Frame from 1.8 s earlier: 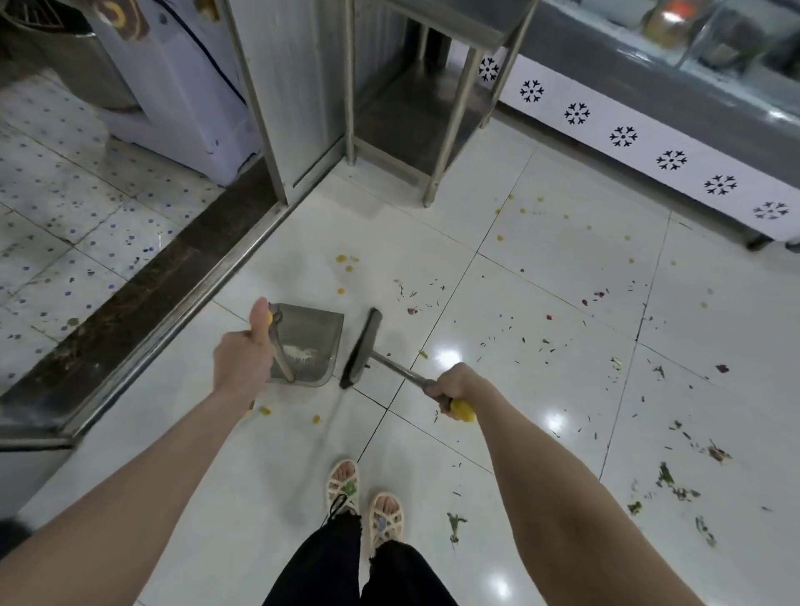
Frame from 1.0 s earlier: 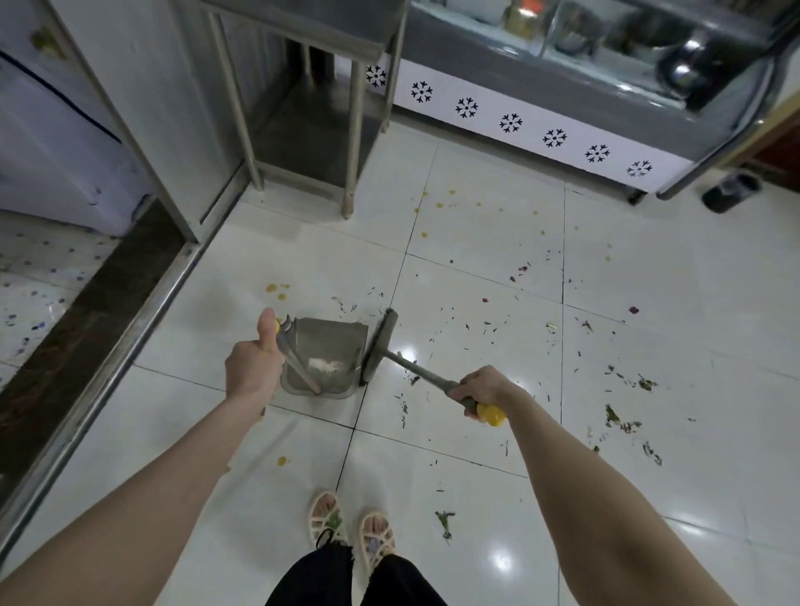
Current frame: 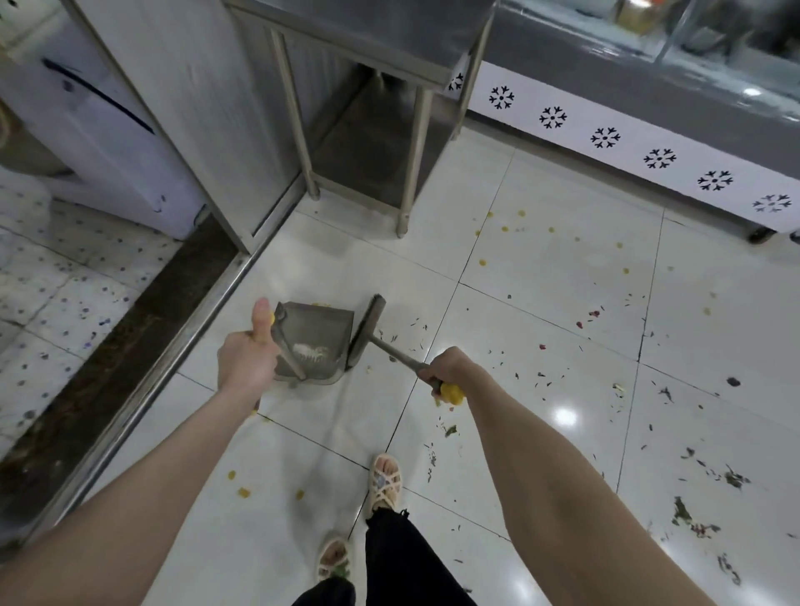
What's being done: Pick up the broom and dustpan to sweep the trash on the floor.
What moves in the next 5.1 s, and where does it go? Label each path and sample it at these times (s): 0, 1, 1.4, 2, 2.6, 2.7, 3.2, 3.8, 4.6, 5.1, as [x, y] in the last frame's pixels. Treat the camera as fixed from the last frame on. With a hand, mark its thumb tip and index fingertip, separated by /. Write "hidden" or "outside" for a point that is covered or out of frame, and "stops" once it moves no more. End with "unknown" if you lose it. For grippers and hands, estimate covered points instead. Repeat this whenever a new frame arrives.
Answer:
gray long-handled dustpan: [312, 341] [398, 484] outside outside outside outside outside outside outside outside
gray broom with yellow handle tip: [394, 352] [519, 499] [480, 591] outside outside outside outside outside outside outside
left hand: [266, 292]/[273, 353] [359, 418]/[351, 474] [344, 539]/[339, 589] outside outside outside outside outside outside outside
right hand: [424, 379]/[432, 378] [547, 549]/[565, 559] outside outside outside outside outside outside outside outside

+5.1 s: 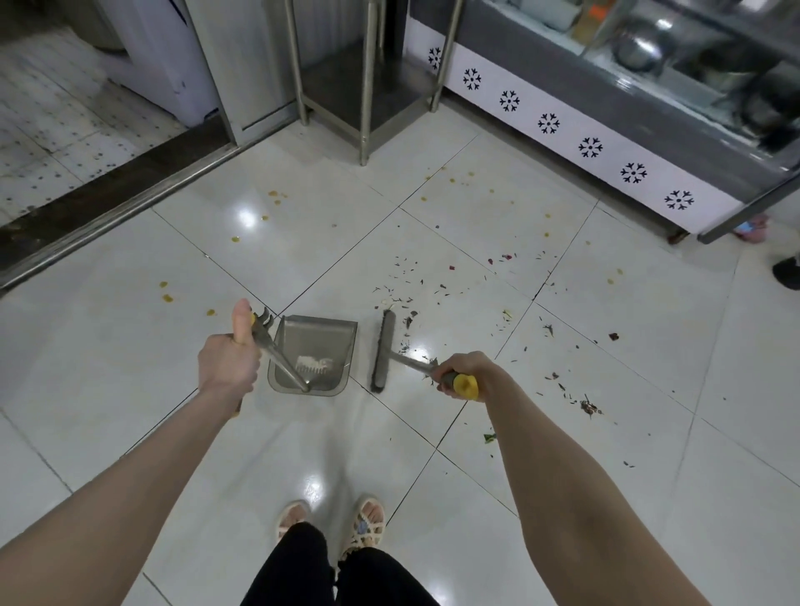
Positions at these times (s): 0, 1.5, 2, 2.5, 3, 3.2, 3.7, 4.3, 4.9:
gray long-handled dustpan: [311, 355] [307, 212] [279, 135] [253, 61] [242, 23] [246, 12] [288, 37] [313, 46] [293, 31]
gray broom with yellow handle tip: [411, 362] [395, 253] [355, 176] [316, 107] [291, 82] [294, 81] [344, 106] [356, 99] [336, 93]
left hand: [244, 298]/[252, 357] [273, 147]/[273, 200] [249, 76]/[249, 133] [219, 3]/[223, 64] outside/[213, 18] outside/[217, 13] outside/[269, 38] outside/[289, 39] outside/[281, 35]
right hand: [435, 381]/[438, 373] [413, 268]/[419, 268] [368, 187]/[374, 189] [328, 113]/[334, 116] [297, 86]/[304, 95] [301, 95]/[302, 94] [354, 121]/[353, 117] [363, 114]/[366, 117] [342, 107]/[343, 104]

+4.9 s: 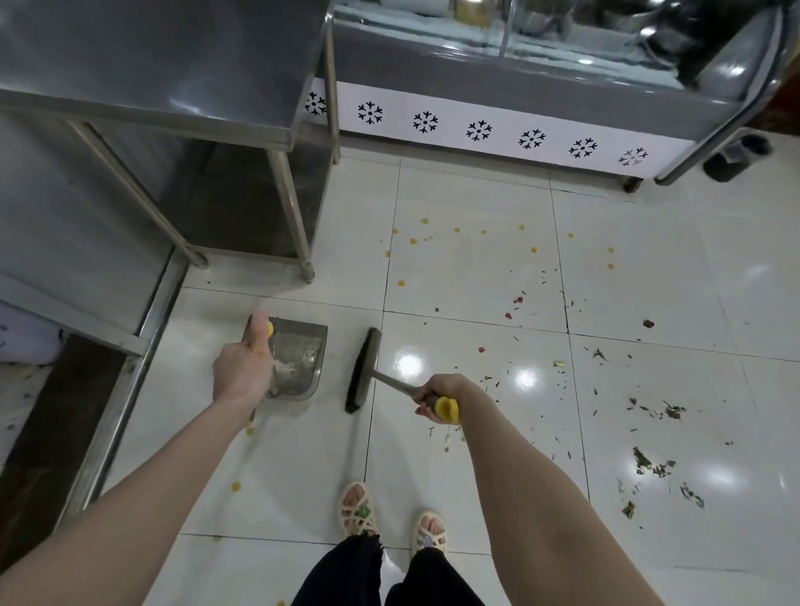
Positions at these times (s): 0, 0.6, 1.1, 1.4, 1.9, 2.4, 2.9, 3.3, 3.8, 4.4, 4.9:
gray long-handled dustpan: [295, 359] [350, 363] [327, 374] [352, 376] [444, 390] [484, 423] [514, 505] outside [622, 600] [730, 591] outside
gray broom with yellow handle tip: [392, 382] [461, 382] [402, 394] [451, 401] [522, 391] [555, 409] [582, 462] [579, 564] [659, 533] [724, 488] outside
left hand: [259, 308]/[265, 361] [302, 302]/[306, 363] [295, 321]/[293, 380] [325, 326]/[322, 385] [399, 334]/[398, 394] [449, 384]/[445, 439] [463, 471]/[464, 521] [488, 579]/outside [584, 575]/outside [706, 595]/outside outside
right hand: [418, 403]/[421, 403] [492, 407]/[495, 404] [441, 414]/[444, 415] [489, 423]/[494, 423] [566, 406]/[567, 407] [592, 424]/[592, 423] [628, 485]/[622, 480] [634, 582]/[633, 578] [706, 551]/[710, 547] [788, 509]/[761, 492] outside

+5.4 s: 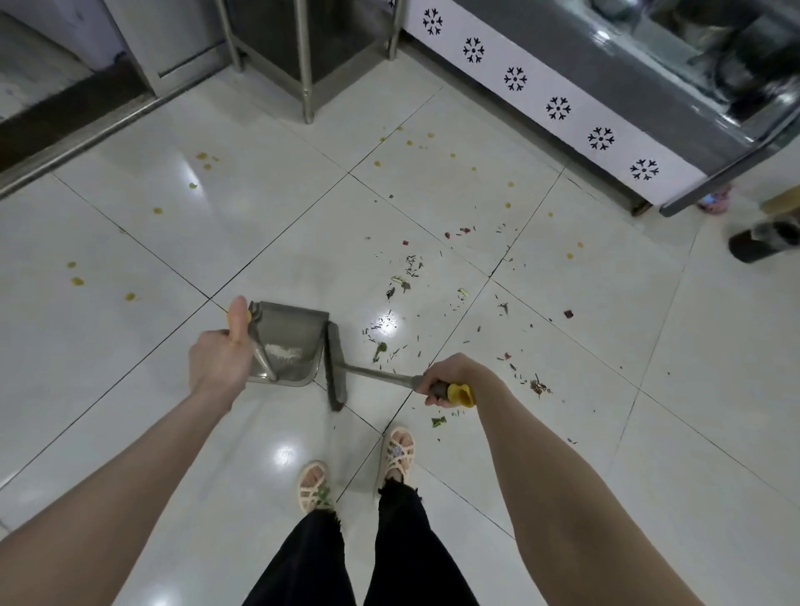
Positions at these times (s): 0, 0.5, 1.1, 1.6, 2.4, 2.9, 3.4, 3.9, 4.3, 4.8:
gray long-handled dustpan: [288, 342] [378, 304] [397, 238] [325, 121] [348, 61] [372, 50] outside [374, 3] [400, 48] [374, 57]
gray broom with yellow handle tip: [378, 375] [460, 315] [481, 245] [400, 162] [416, 131] [429, 89] [396, 58] [419, 82] [458, 126] [428, 119]
left hand: [242, 295]/[247, 358] [339, 258]/[334, 317] [359, 183]/[357, 245] [286, 60]/[284, 128] [329, 1]/[315, 58] outside/[329, 31] outside outside outside/[368, 29] outside/[344, 43]
right hand: [423, 394]/[424, 390] [490, 336]/[490, 329] [507, 270]/[507, 267] [420, 187]/[424, 185] [434, 146]/[436, 145] [446, 107]/[449, 103] [410, 74]/[411, 72] [431, 97]/[430, 96] [469, 136]/[472, 140] [447, 138]/[450, 139]

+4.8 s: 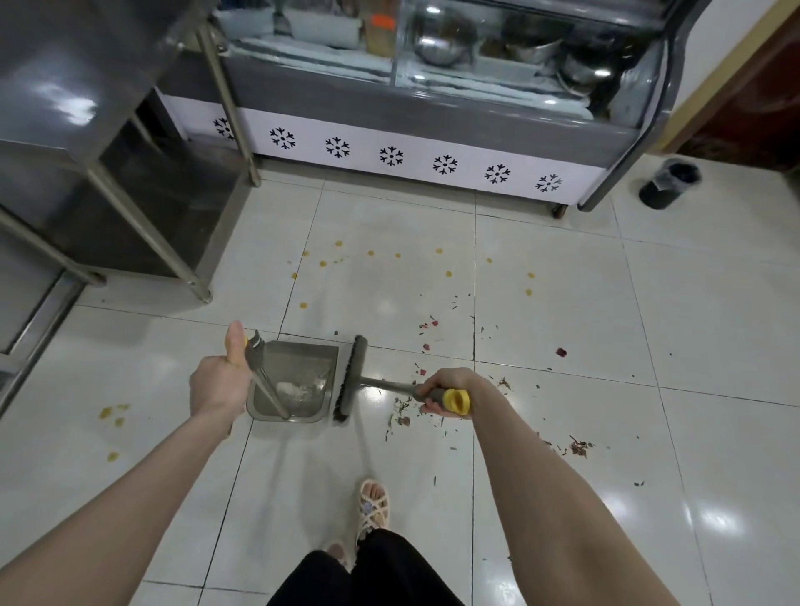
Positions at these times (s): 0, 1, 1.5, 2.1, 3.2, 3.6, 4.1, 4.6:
gray long-handled dustpan: [292, 380] [352, 429] [443, 423] [442, 440] [447, 539] outside outside outside
gray broom with yellow handle tip: [386, 385] [455, 435] [540, 405] [510, 438] [539, 514] [539, 601] outside [652, 587]
left hand: [235, 320]/[245, 381] [304, 376]/[310, 435] [395, 369]/[397, 425] [406, 395]/[400, 449] [404, 489]/[396, 544] [391, 576]/outside outside outside
right hand: [421, 399]/[424, 398] [487, 453]/[494, 448] [569, 425]/[576, 422] [542, 453]/[549, 450] [571, 550]/[579, 545] outside outside outside

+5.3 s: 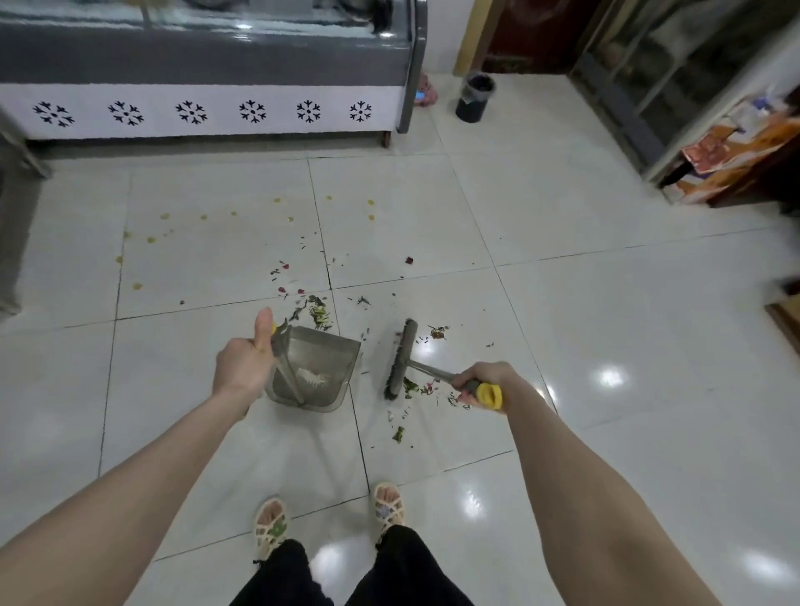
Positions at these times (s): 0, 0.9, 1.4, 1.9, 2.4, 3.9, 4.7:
gray long-handled dustpan: [312, 367] [251, 380] [245, 367] [251, 374] [261, 370] [378, 293] [374, 252]
gray broom with yellow handle tip: [430, 371] [378, 450] [357, 401] [377, 409] [385, 465] [463, 344] [469, 292]
left hand: [266, 306]/[270, 364] [220, 315]/[208, 374] [212, 309]/[200, 368] [227, 308]/[220, 366] [233, 310]/[226, 367] [340, 235]/[335, 293] [352, 199]/[351, 252]
right hand: [455, 391]/[462, 388] [376, 453]/[379, 448] [355, 415]/[358, 410] [380, 443]/[384, 437] [375, 480]/[384, 472] [453, 363]/[456, 358] [478, 316]/[482, 312]

